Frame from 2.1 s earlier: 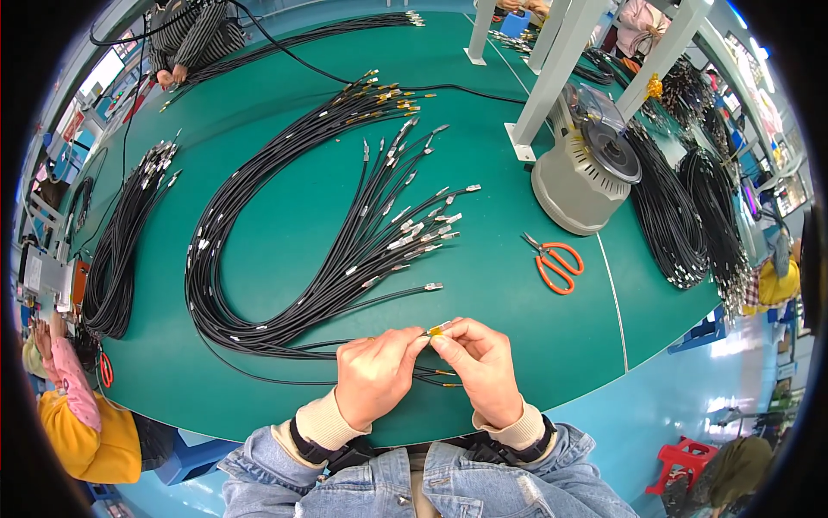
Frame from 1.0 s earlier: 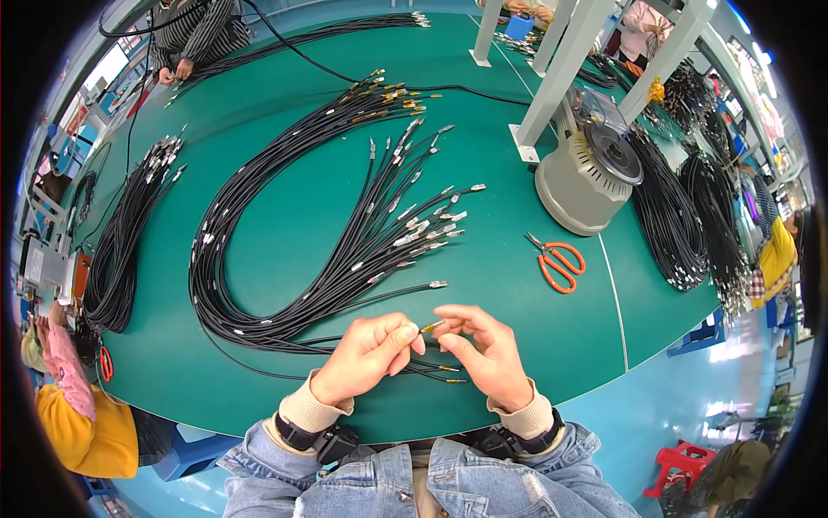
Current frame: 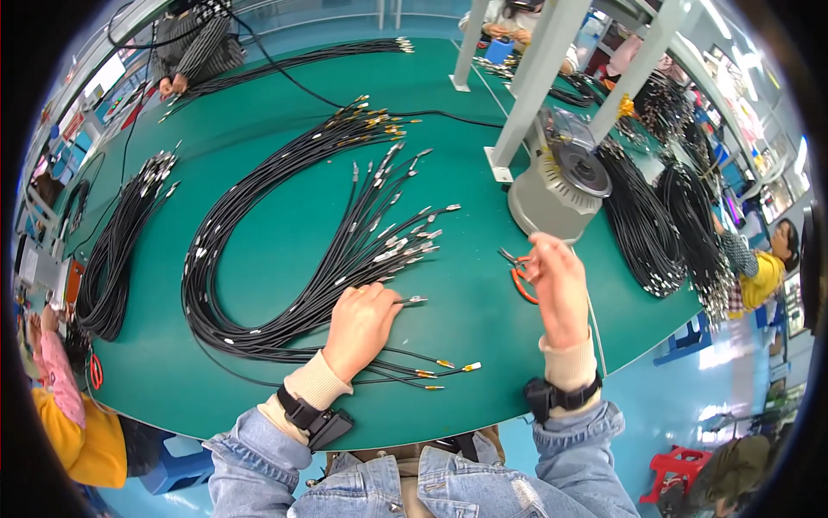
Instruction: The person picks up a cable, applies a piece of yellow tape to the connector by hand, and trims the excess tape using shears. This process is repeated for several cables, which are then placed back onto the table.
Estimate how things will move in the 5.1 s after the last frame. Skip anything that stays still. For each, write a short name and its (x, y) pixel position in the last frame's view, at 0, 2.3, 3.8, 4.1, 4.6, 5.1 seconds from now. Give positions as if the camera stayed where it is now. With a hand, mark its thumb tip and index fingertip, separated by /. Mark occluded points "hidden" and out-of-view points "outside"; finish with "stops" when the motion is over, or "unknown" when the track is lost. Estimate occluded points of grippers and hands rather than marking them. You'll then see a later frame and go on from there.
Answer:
orange-handled shears: (521, 273) (521, 273) (524, 268) (516, 281) (498, 306) (448, 388)
black cable with metal connector: (405, 302) (414, 316) (416, 325) (416, 350) (399, 354) (401, 366)
piece of yellow tape: hidden (415, 309) (423, 321) (422, 347) (398, 355) (403, 366)
right hand: (542, 246)/(532, 240) (416, 314)/(412, 320) (526, 285)/(525, 268) (529, 296)/(524, 272) (496, 320)/(491, 286) (435, 403)/(423, 363)

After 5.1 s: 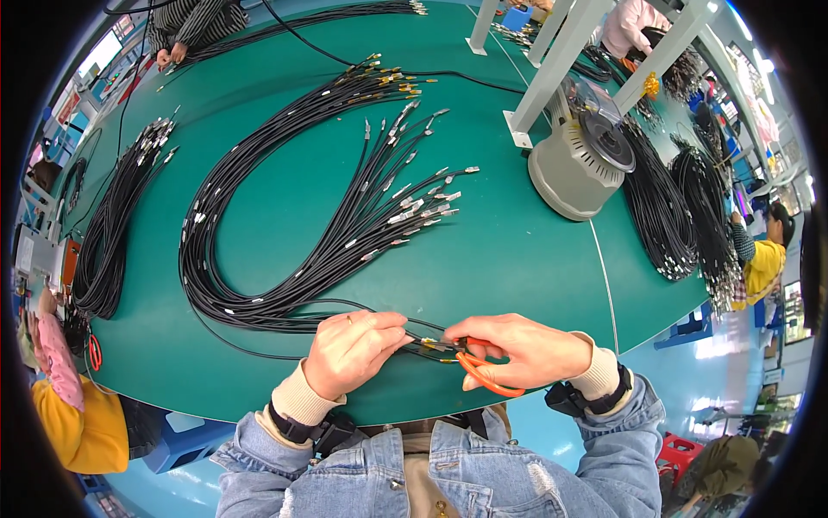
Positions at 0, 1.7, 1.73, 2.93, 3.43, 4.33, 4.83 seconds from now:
orange-handled shears: (479, 368) (477, 339) (480, 332) (530, 257) stops
black cable with metal connector: (417, 339) (422, 331) (422, 330) (440, 282) (436, 281) (425, 303) (434, 317)
piece of yellow tape: (428, 343) (432, 334) (433, 333) (449, 281) (443, 280) (432, 299) (439, 316)
left hand: (406, 337)/(396, 331) (409, 327)/(400, 327) (409, 326)/(402, 325) (432, 286)/(432, 282) (430, 286)/(424, 288) (417, 301)/(417, 319) (429, 319)/(428, 325)
right hand: (466, 387)/(449, 339) (468, 349)/(450, 317) (470, 341)/(455, 310) (452, 296)/(448, 293) unknown

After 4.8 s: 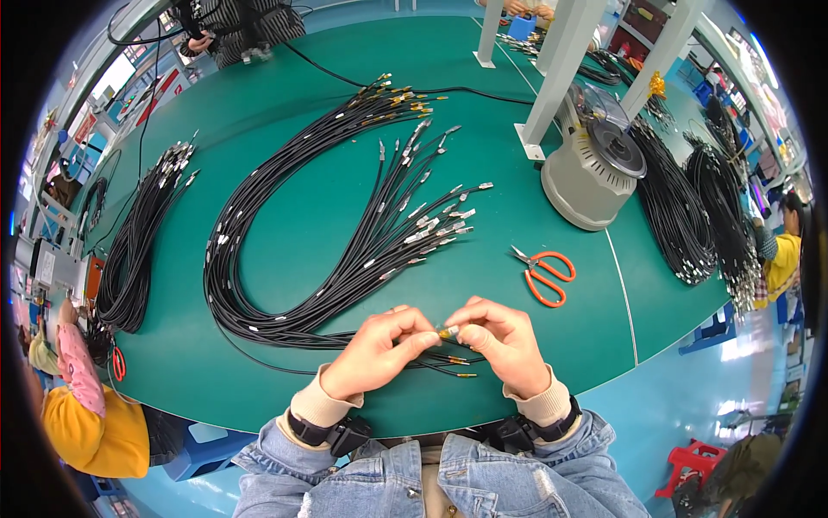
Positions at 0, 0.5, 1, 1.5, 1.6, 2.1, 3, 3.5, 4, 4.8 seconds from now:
black cable with metal connector: (440, 335) (441, 356) hidden hidden hidden hidden hidden hidden hidden hidden
black cable with metal connector: hidden hidden hidden (335, 278) (351, 278) (399, 302) (394, 301) (368, 312) (366, 306) (363, 302)
piece of yellow tape: hidden hidden hidden hidden hidden hidden (638, 131) (394, 322) (374, 310) hidden
left hand: (436, 338)/(436, 342) (386, 317)/(385, 304) (360, 309)/(356, 301) (344, 286)/(337, 289) (364, 289)/(357, 291) (400, 306)/(393, 301) (386, 307)/(385, 302) (362, 318)/(359, 313) (362, 311)/(358, 307) (360, 308)/(357, 305)
right hand: (461, 327)/(453, 323) (458, 356)/(455, 349) (477, 345)/(474, 336) (512, 295)/(509, 291) (547, 245)/(541, 243) (595, 131)/(587, 132) (626, 141)/(633, 134) (395, 329)/(395, 334) (373, 316)/(375, 321) unknown

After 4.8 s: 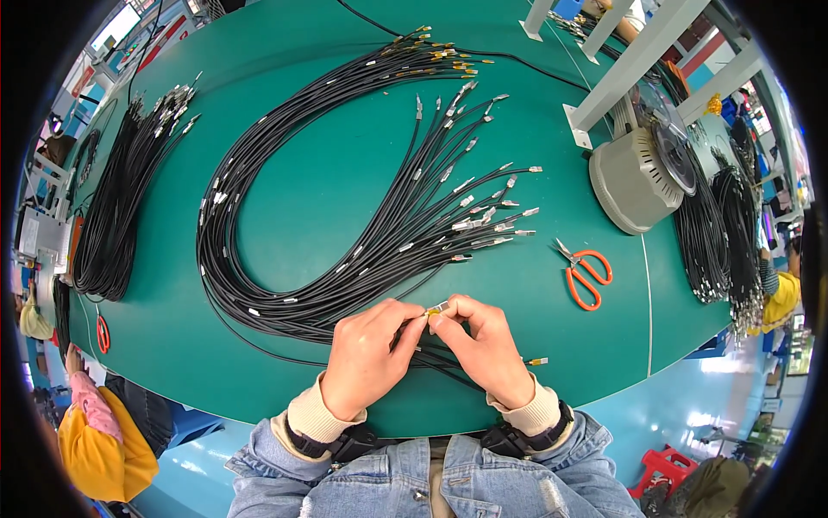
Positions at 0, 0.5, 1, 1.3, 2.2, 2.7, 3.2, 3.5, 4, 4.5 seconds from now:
black cable with metal connector: (426, 313) (436, 313) (429, 309) (426, 309) (430, 322) (414, 354) (421, 366) (436, 359) (442, 351) (454, 365)
piece of yellow tape: hidden hidden (434, 309) (433, 312) (436, 319) (418, 353) (426, 365) (444, 359) (448, 350) (468, 365)
left hand: (420, 321)/(417, 318) (424, 323)/(432, 310) (417, 319)/(424, 301) (420, 320)/(419, 305) (420, 321)/(422, 330) (405, 352)/(410, 373) (421, 380)/(418, 384) (427, 361)/(423, 358) (435, 361)/(434, 352) (416, 316)/(424, 295)

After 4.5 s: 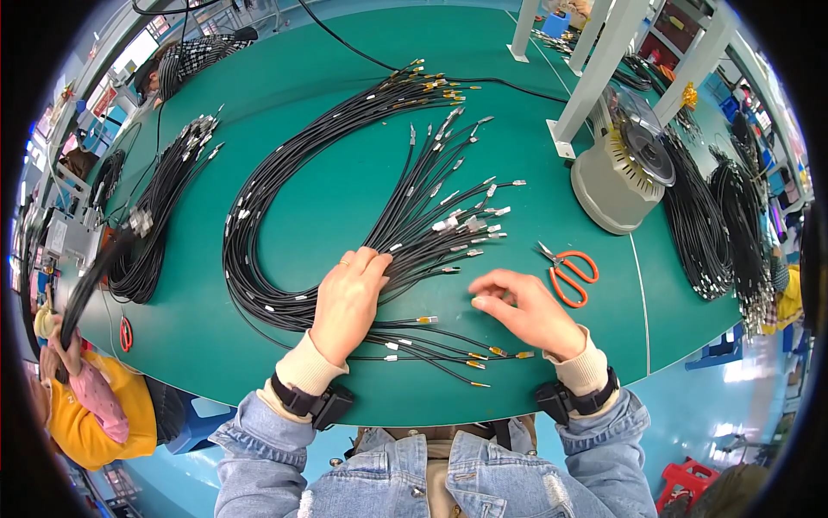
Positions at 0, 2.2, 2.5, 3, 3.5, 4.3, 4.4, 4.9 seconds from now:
black cable with metal connector: hidden (478, 277) (460, 274) (437, 284) (436, 282) (451, 279) (456, 277) (444, 276)
piece of yellow tape: hidden (679, 182) (672, 203) (444, 289) (442, 281) (446, 278) stops
left hand: (386, 282)/(389, 263) (483, 281)/(483, 277) (459, 278)/(461, 268) (429, 287)/(432, 279) (430, 284)/(431, 276) (439, 287)/(444, 266) (443, 284)/(455, 263) (439, 281)/(444, 261)
right hand: (480, 303)/(477, 293) (689, 183)/(685, 182) (677, 208)/(672, 203) (446, 295)/(448, 296) (444, 286)/(446, 287) (452, 283)/(455, 287) stops

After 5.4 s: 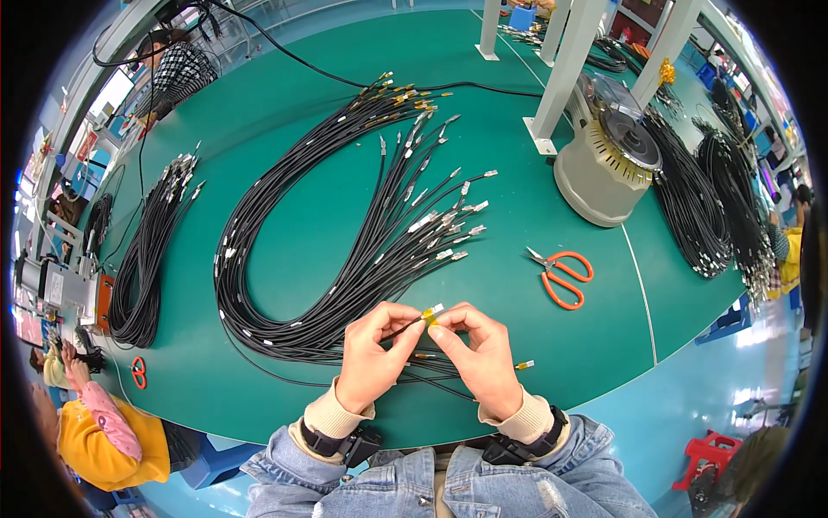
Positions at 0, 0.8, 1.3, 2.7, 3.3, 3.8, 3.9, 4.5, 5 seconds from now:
black cable with metal connector: (423, 317) (424, 324) (419, 338) (430, 330) (453, 351) hidden hidden hidden hidden
black cable with metal connector: hidden hidden hidden hidden hidden hidden hidden (486, 286) (478, 339)
piece of yellow tape: (430, 317) (429, 322) (423, 336) (435, 330) (464, 352) hidden hidden hidden hidden
piece of yellow tape: hidden hidden hidden hidden hidden hidden hidden (673, 169) (611, 264)
left hand: (418, 323)/(418, 315) (417, 327)/(416, 328) (411, 335)/(416, 348) (437, 338)/(437, 338) (452, 333)/(450, 327) (412, 322)/(412, 312) (406, 312)/(405, 300) (419, 314)/(414, 308) (461, 343)/(454, 331)
right hand: (432, 331)/(434, 328) (432, 328)/(434, 328) (427, 334)/(428, 330) (450, 331)/(441, 324) (570, 278)/(563, 264) (691, 193)/(682, 188) (692, 182)/(684, 178) (685, 170)/(678, 174) (623, 269)/(614, 272)

